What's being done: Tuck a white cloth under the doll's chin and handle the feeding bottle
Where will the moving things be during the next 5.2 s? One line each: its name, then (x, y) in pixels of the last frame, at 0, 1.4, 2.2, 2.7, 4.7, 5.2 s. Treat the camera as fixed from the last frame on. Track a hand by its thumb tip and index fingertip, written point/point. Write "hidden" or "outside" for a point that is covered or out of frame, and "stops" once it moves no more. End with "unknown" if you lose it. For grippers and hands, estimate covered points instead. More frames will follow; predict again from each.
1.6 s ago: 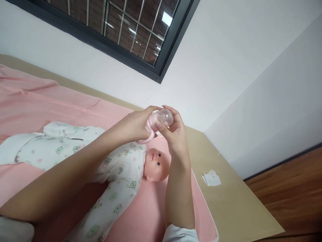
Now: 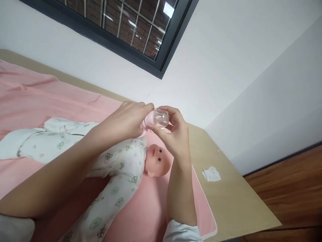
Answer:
pink baby feeding bottle: (145, 122) (142, 127) (137, 120) (125, 105) (113, 112) (112, 113)
clear plastic bottle cap: (162, 118) (159, 125) (168, 118) (169, 136) stops
left hand: (140, 125)/(148, 119) (135, 127)/(149, 123) (133, 125)/(140, 120) (132, 112)/(127, 102) (117, 114)/(109, 105) unknown
right hand: (150, 124)/(158, 108) (147, 134)/(151, 115) (161, 125)/(165, 107) (168, 137)/(170, 130) (172, 133)/(169, 135) (177, 133)/(171, 133)

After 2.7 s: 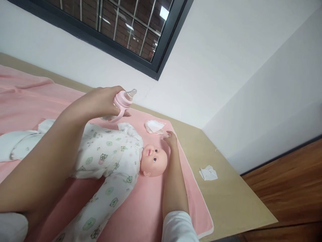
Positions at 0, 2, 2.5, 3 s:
pink baby feeding bottle: (119, 105) (108, 113) stops
left hand: (126, 113)/(121, 103) (113, 114)/(105, 106) unknown
right hand: (164, 137)/(166, 130) (169, 133)/(166, 135) (173, 133)/(167, 133) (157, 133)/(155, 139)

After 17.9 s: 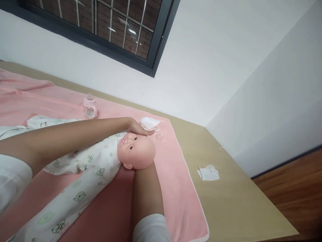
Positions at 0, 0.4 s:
left hand: (157, 132)/(152, 142) (158, 139)/(153, 148)

